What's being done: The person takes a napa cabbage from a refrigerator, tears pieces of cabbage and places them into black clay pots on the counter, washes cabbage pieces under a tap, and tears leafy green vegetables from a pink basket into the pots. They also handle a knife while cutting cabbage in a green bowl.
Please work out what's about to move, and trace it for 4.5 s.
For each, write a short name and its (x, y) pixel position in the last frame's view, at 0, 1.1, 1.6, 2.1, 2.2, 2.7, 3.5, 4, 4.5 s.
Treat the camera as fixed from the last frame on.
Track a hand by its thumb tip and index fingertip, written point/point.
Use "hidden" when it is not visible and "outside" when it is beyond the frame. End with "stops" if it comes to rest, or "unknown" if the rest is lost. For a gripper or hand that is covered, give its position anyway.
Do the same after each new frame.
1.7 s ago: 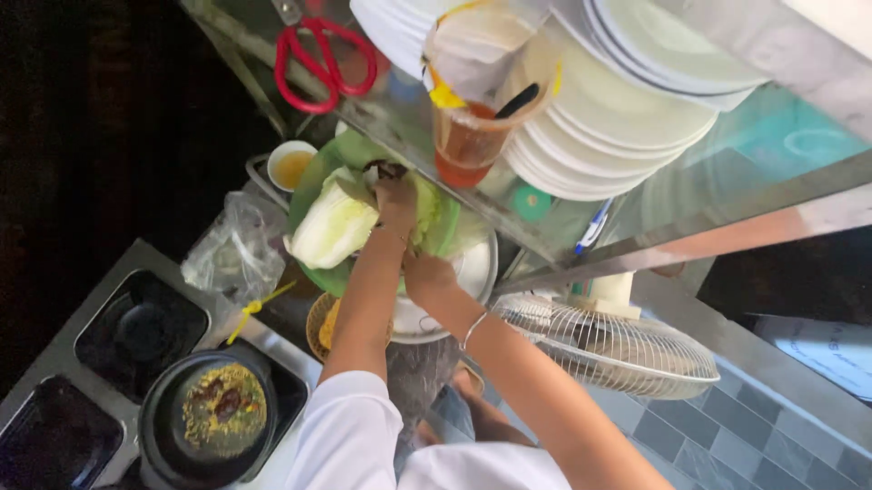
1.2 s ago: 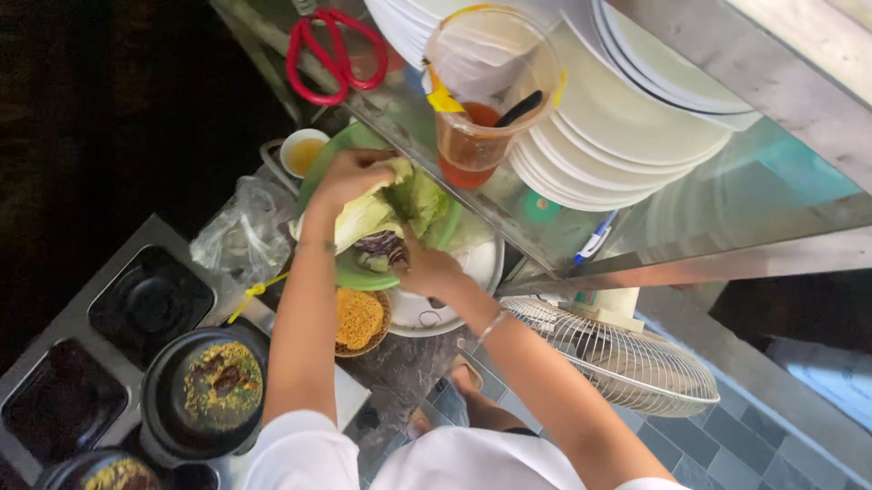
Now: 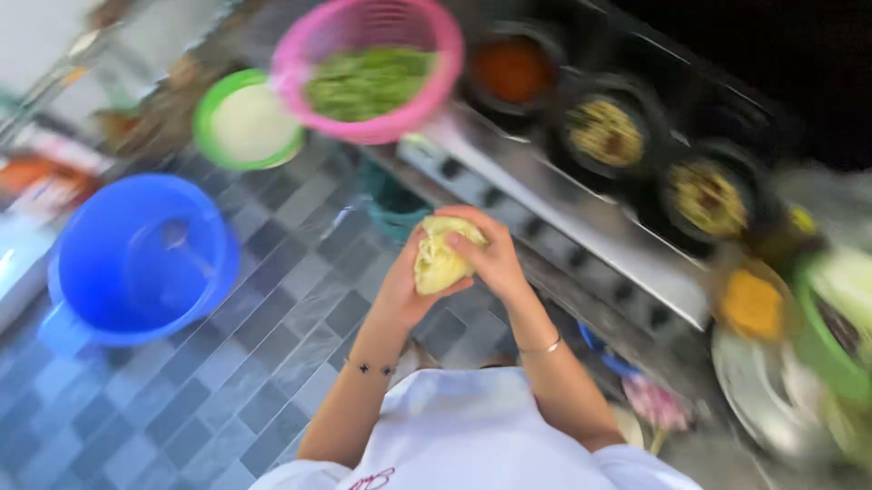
bunch of cut cabbage leaves: (443, 253) (45, 156) (52, 159) (80, 189) (87, 193) (69, 176) (127, 158) (158, 153) (177, 147)
yellow tap lever: hidden (82, 79) (82, 79) (106, 77) (111, 77) (100, 76) (68, 74) stops
left hand: (420, 236)/(444, 226) (14, 155)/(43, 147) (33, 167)/(43, 152) (67, 203)/(77, 191) (75, 207)/(85, 194) (59, 190)/(68, 178) (114, 165)/(127, 158) (146, 159)/(159, 157) (173, 153)/(183, 150)
right hand: (447, 240)/(442, 219) (46, 77)/(41, 92) (74, 78)/(89, 84) (117, 100)/(105, 91) (128, 100)/(128, 89) (129, 101)/(129, 88) (116, 106)/(116, 105) (141, 122)/(152, 123) (158, 133)/(167, 136)

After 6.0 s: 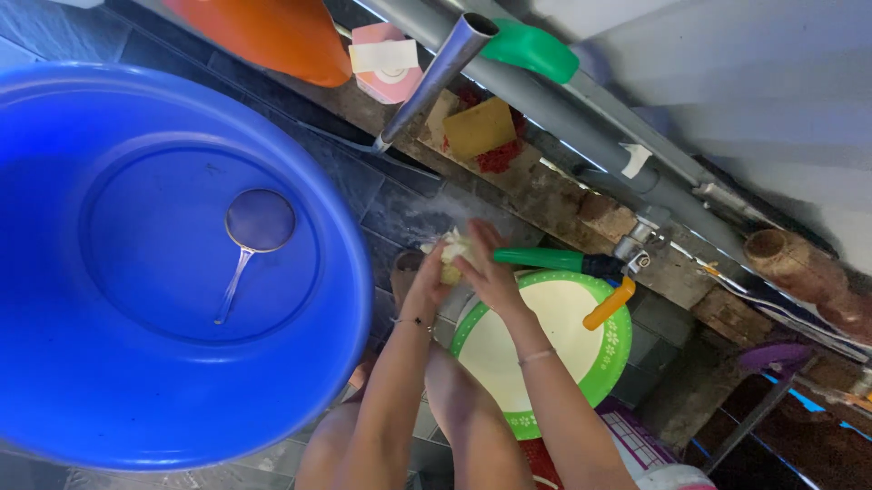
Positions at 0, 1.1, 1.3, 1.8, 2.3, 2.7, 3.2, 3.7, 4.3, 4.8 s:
bunch of cut cabbage leaves: (454, 255) outside outside outside outside outside outside outside outside outside
left hand: (446, 239)/(461, 238) outside unknown

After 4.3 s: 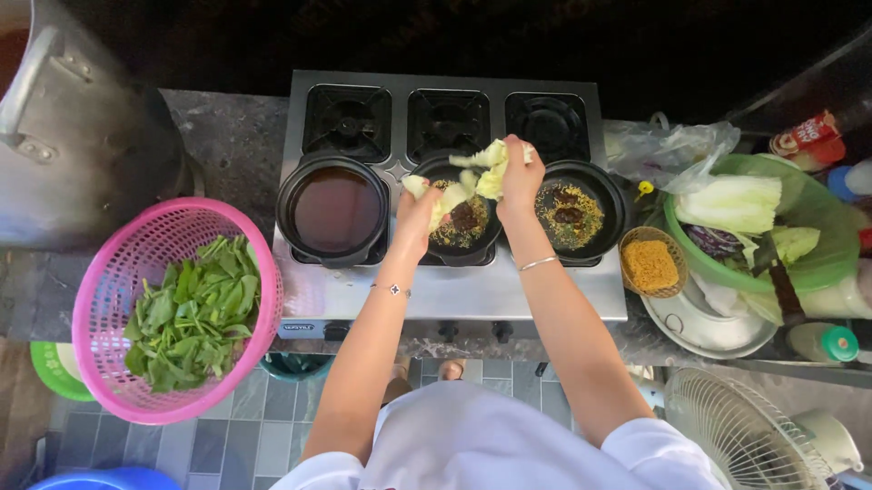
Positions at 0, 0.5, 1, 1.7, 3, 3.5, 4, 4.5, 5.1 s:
napa cabbage head: (729, 203) (729, 203) (729, 203) (729, 203) (729, 203) (729, 203) (749, 203) stops
bunch of cut cabbage leaves: (470, 180) (508, 196) (507, 194) (593, 186) (581, 203) stops
kitchen knife with dark handle: (781, 276) (781, 276) (781, 276) (781, 276) (781, 276) (781, 276) (859, 265) (829, 244) (794, 220)
left hand: (439, 190)/(433, 183) (449, 182)/(457, 170) (499, 188)/(495, 158) (579, 191)/(578, 164) outside (747, 258)/(768, 226) (736, 237)/(767, 173) (731, 237)/(764, 179) (726, 236)/(755, 183)
right hand: (512, 138)/(506, 142) (530, 163)/(528, 165) (525, 159)/(520, 163) (634, 163)/(625, 160) outside (775, 279)/(811, 270) (842, 308)/(869, 291) (811, 296)/(844, 269) (774, 303)/(805, 258)

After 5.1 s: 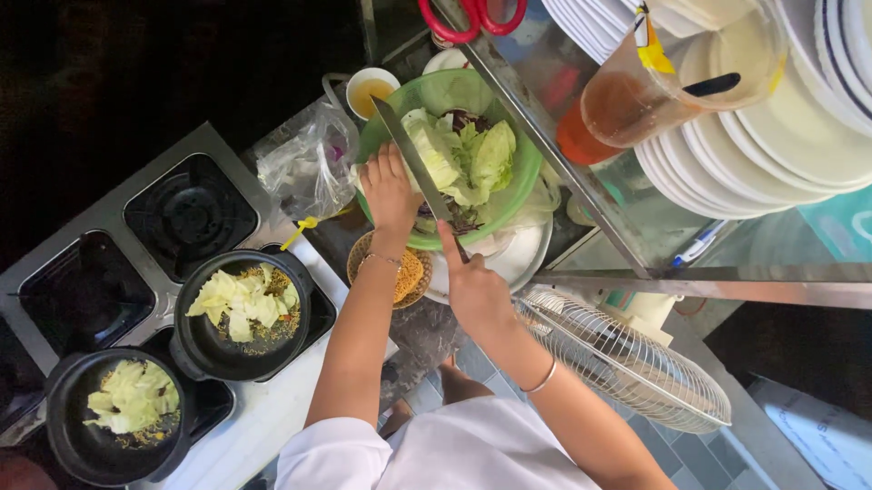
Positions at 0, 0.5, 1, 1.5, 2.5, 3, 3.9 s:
napa cabbage head: (406, 158) (408, 159) (387, 158) (387, 158) (387, 158) (387, 158) hidden
bunch of cut cabbage leaves: hidden (437, 139) (433, 116) (426, 117) (415, 114) (393, 237) outside
kitchen knife with dark handle: (424, 180) (433, 161) (415, 125) (448, 179) (452, 185) (468, 246) hidden
left hand: (423, 194)/(391, 140) (426, 186)/(386, 131) (456, 188)/(436, 132) (442, 173)/(437, 138) (462, 165)/(451, 125) (355, 226)/(402, 210) outside
right hand: (464, 274)/(450, 219) (451, 225)/(447, 176) (458, 234)/(451, 177) (470, 247)/(465, 185) (465, 238)/(458, 178) (458, 222)/(449, 190) outside

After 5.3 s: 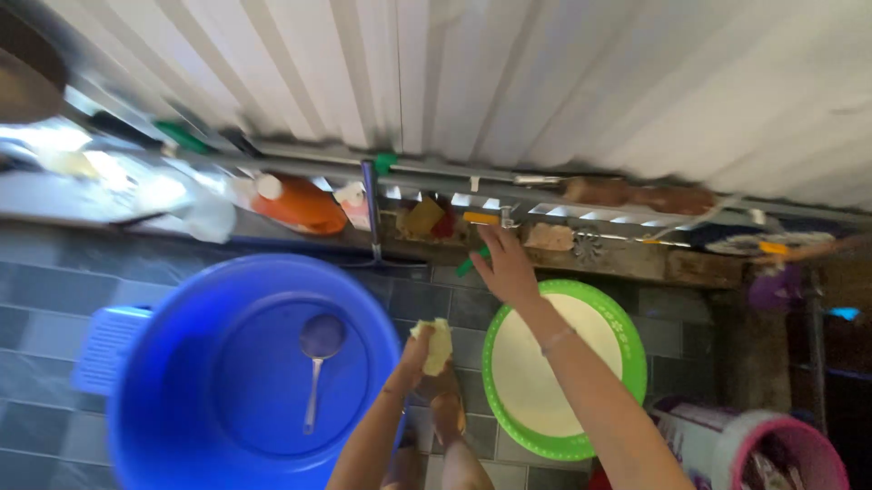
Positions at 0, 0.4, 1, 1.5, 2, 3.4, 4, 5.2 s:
bunch of cut cabbage leaves: (433, 346) (456, 302) (472, 294) (450, 290) (411, 320) hidden hidden hidden
yellow tap lever: (480, 218) (494, 262) (494, 257) (490, 236) (485, 216) stops
left hand: (432, 326)/(447, 336) (445, 291)/(458, 291) (470, 293)/(465, 282) (436, 281)/(451, 276) (393, 301)/(413, 301) unknown
right hand: (478, 255)/(484, 231) (479, 258)/(494, 265) (479, 252)/(489, 259) (472, 250)/(484, 259) (509, 290)/(522, 274) unknown

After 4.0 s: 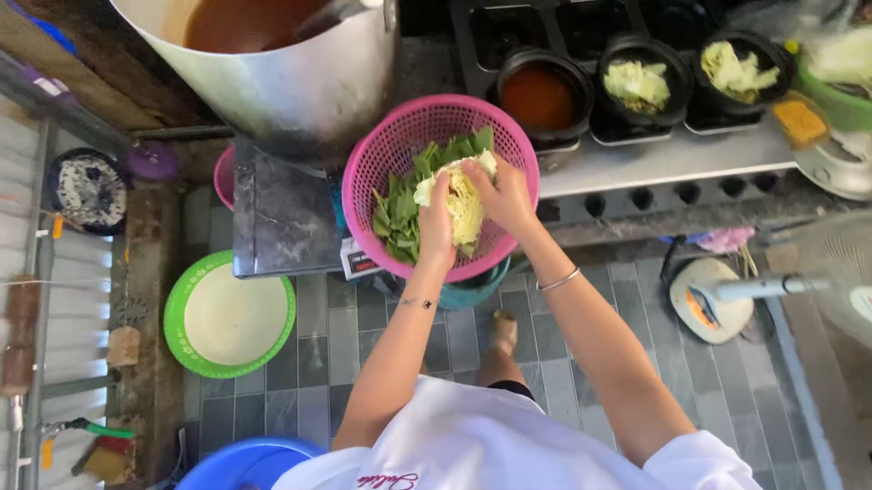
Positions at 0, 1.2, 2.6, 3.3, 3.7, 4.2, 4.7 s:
bunch of cut cabbage leaves: (461, 201) (475, 181) (455, 201) (508, 179) (471, 196) (453, 217) (462, 203)
left hand: (442, 179)/(455, 169) (471, 172)/(463, 167) (454, 188)/(451, 181) (513, 175)/(508, 170) (474, 184)/(476, 184) (452, 203)/(457, 207) (463, 187)/(469, 186)
right hand: (468, 168)/(472, 164) (560, 97)/(557, 65) (551, 63)/(557, 50) (508, 156)/(489, 141) (535, 92)/(531, 79) (529, 99)/(522, 78) (569, 55)/(568, 52)

